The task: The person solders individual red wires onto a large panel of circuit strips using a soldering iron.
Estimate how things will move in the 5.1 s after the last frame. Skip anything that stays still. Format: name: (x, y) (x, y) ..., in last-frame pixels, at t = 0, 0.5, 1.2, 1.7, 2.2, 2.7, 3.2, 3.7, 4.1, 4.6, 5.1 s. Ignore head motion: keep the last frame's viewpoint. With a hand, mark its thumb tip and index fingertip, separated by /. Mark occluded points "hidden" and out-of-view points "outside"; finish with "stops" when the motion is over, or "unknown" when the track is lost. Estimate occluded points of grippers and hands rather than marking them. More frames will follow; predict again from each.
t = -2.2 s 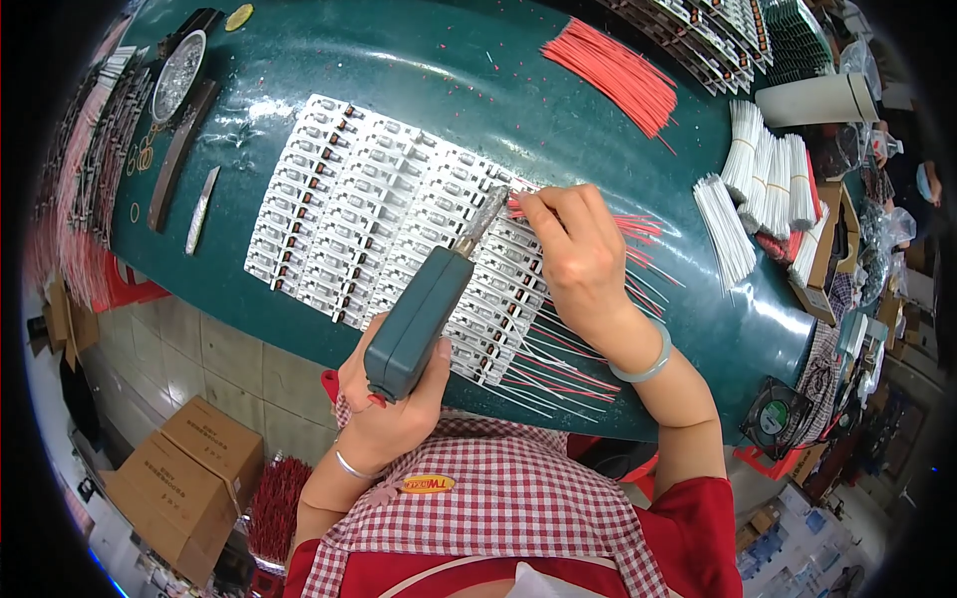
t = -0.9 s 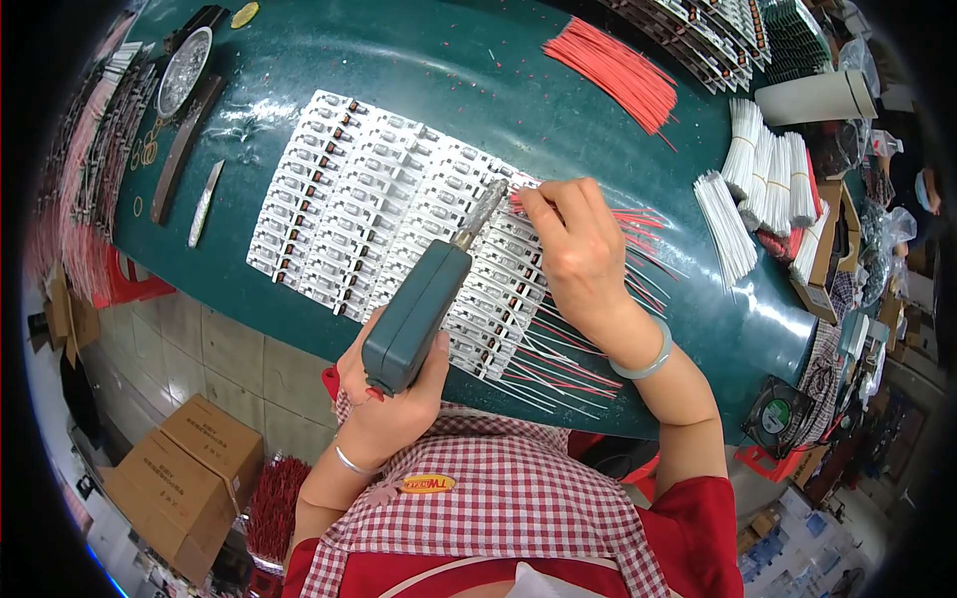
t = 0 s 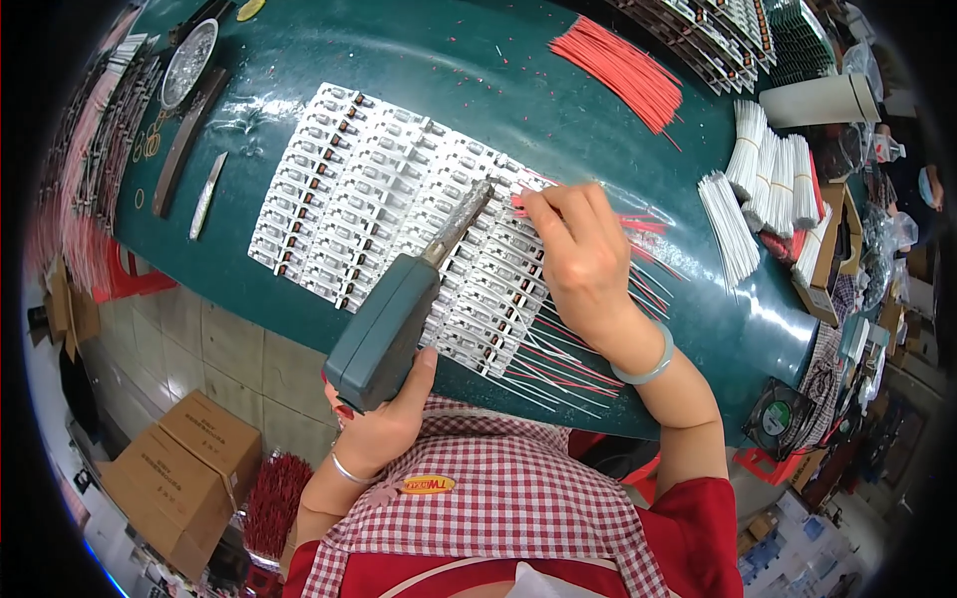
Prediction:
teal soldering gun: (395, 309) (423, 312) (402, 325) (416, 330) (403, 337) (402, 340) (414, 338) (394, 345) (401, 341) (401, 341) (415, 343)
small bunch of red wires: (636, 224) (632, 226) (631, 233) (626, 234) (625, 237) (621, 248) (619, 242) (617, 244) (620, 250) (618, 259) (616, 263)
left hand: (424, 362)/(408, 322) (436, 351)/(429, 332) (427, 366)/(416, 347) (429, 365)/(423, 351) (425, 373)/(413, 355) (422, 377)/(411, 359) (427, 376)/(417, 357) (419, 380)/(406, 363) (423, 379)/(412, 361) stops
right hand: (541, 229)/(536, 196) (540, 230)/(526, 197) (540, 237)/(524, 204) (527, 244)/(522, 212) (532, 244)/(517, 210) (531, 261)/(514, 226) (518, 257)/(513, 228) (526, 255)/(508, 224) (528, 253)/(516, 223) (525, 261)/(514, 229) (521, 262)/(512, 229)

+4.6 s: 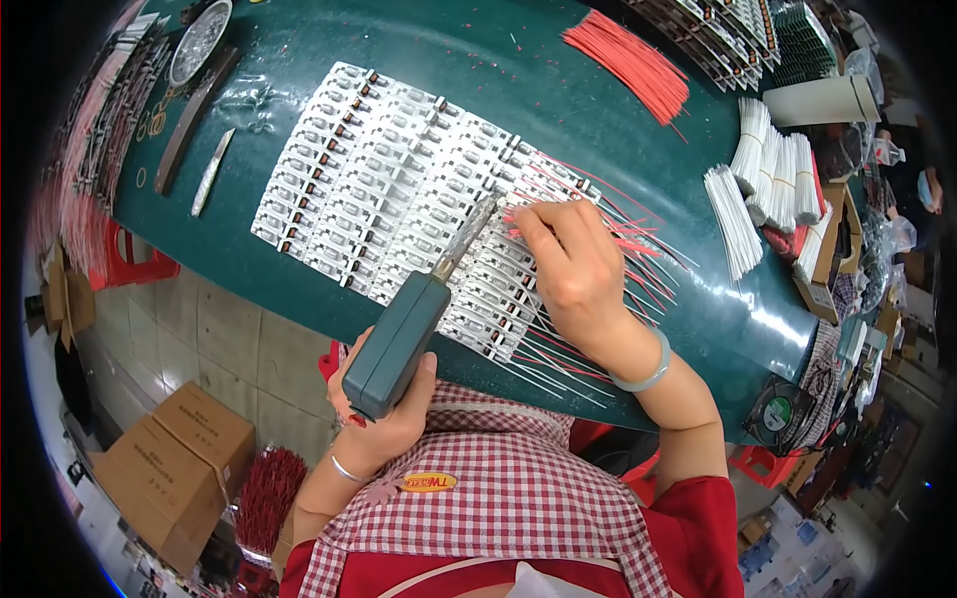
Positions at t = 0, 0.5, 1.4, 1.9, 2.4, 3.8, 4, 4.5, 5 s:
teal soldering gun: (407, 323) (422, 326) (403, 339) (416, 337) (402, 341) (389, 359) (397, 359) (404, 358) (386, 367)
small bunch of red wires: (628, 244) (626, 248) (625, 259) (624, 260) (623, 261) (615, 295) stops
left hand: (427, 361)/(416, 341) (430, 363)/(423, 344) (422, 378)/(412, 360) (425, 374)/(418, 358) (420, 377)/(411, 361) (412, 393)/(401, 375) (413, 392)/(403, 374) (414, 392)/(408, 376) (407, 400)/(397, 384)
right hand: (535, 245)/(527, 211) (531, 246)/(524, 211) (530, 257)/(519, 222) (526, 253)/(515, 221) (524, 254)/(519, 223) (516, 279)/(506, 243) (514, 281)/(502, 246) (512, 279)/(501, 243) (510, 286)/(500, 253)

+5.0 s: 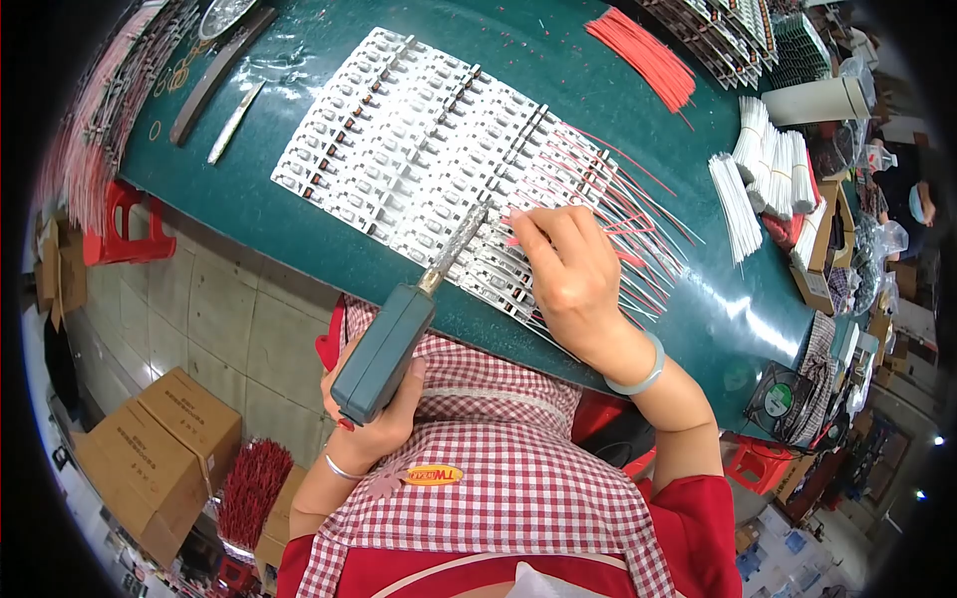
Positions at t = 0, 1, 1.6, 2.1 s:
small bunch of red wires: (628, 257) (621, 274) (615, 286) (614, 288)
right hand: (530, 250)/(522, 215) (521, 252)/(517, 223) (519, 264)/(511, 231) (516, 262)/(510, 234)

